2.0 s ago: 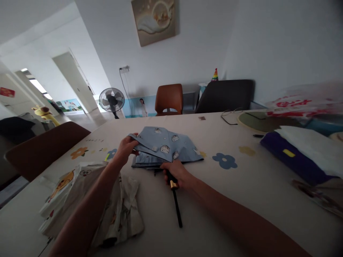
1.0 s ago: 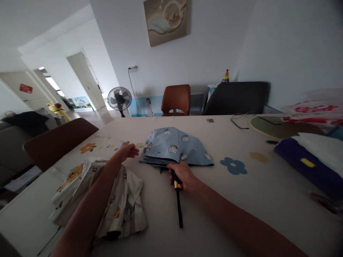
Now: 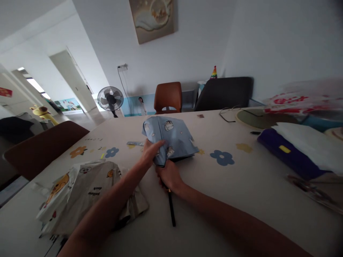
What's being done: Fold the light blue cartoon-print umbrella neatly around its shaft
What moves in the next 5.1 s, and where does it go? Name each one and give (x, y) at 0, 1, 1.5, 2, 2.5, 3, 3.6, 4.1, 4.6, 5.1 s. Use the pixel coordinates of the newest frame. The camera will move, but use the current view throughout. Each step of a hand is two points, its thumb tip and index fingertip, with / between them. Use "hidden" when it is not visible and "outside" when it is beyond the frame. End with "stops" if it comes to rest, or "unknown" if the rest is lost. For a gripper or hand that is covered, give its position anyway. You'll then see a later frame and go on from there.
right hand: (158, 170)/(158, 173) (151, 167)/(154, 171) (153, 169)/(154, 170) (155, 165)/(161, 170) (154, 168)/(157, 176) stops

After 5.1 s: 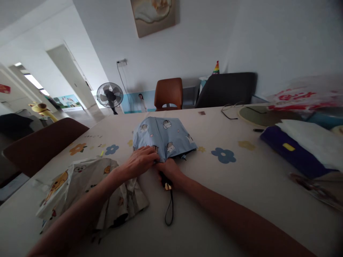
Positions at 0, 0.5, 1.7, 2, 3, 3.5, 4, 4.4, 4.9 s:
light blue cartoon-print umbrella: (165, 141) (165, 140) (173, 140) (172, 138) (175, 145) (174, 144) (172, 144) (170, 143) (164, 142)

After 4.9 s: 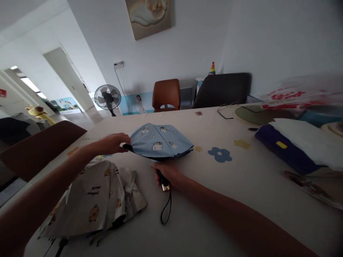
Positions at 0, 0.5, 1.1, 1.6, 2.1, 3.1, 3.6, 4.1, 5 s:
left hand: (127, 150)/(129, 148) (154, 147)/(163, 141) (159, 160)/(169, 151) (153, 155)/(165, 156) (153, 152)/(161, 155) (141, 149)/(151, 146) (138, 152)/(149, 154) (126, 146)/(135, 139) (142, 130)/(142, 131)

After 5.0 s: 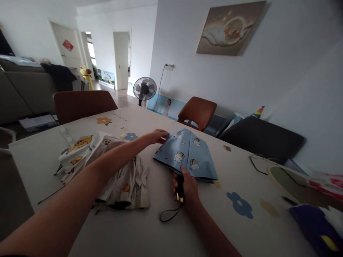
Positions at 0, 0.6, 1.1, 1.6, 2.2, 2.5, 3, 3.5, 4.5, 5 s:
light blue cartoon-print umbrella: (187, 155) (184, 153) (185, 155) (192, 157) (190, 154) (191, 158) (189, 161) (189, 164) (186, 158) (183, 157)
left hand: (170, 134)/(169, 135) (166, 130)/(164, 132) (164, 134)/(165, 133) (196, 153)/(191, 150) (188, 150)/(188, 149) (191, 152)/(189, 150) (180, 135)/(175, 127) unknown
right hand: (180, 165)/(175, 176) (178, 166)/(174, 176) (180, 166)/(174, 176) (177, 167)/(172, 181) (170, 171)/(165, 173) (172, 174)/(167, 173) (169, 174)/(171, 183) (169, 174)/(171, 183) (166, 175)/(169, 183) (165, 176)/(168, 183)

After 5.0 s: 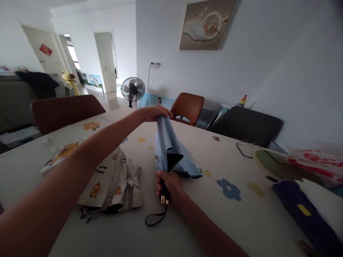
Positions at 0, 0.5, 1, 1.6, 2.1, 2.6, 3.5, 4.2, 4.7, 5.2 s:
left hand: (168, 118)/(173, 118) (160, 119)/(163, 118) (159, 126)/(160, 122) (146, 158)/(148, 153) (135, 150)/(141, 151) (136, 151)/(138, 148) (162, 162)/(171, 162) (161, 161)/(163, 163) (161, 160)/(162, 163) (162, 153)/(165, 152)
right hand: (156, 173)/(159, 180) (156, 172)/(158, 179) (157, 171)/(158, 178) (158, 171)/(159, 176) (158, 170)/(160, 176) (158, 168)/(161, 175) (157, 171)/(159, 175) (166, 159)/(164, 170) (166, 161)/(164, 169) (163, 164)/(164, 172)

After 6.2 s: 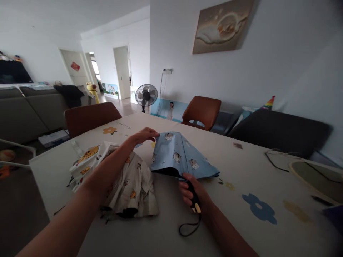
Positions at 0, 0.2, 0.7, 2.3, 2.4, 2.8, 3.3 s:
light blue cartoon-print umbrella: (182, 157) (181, 157) (183, 158) (191, 162) (191, 162) (194, 161) (198, 160)
left hand: (160, 135)/(159, 137) (160, 134)/(158, 137) (163, 132)/(163, 135) (166, 166)/(171, 166) (166, 166)/(171, 166) (200, 157)/(192, 145) (195, 138)/(198, 144)

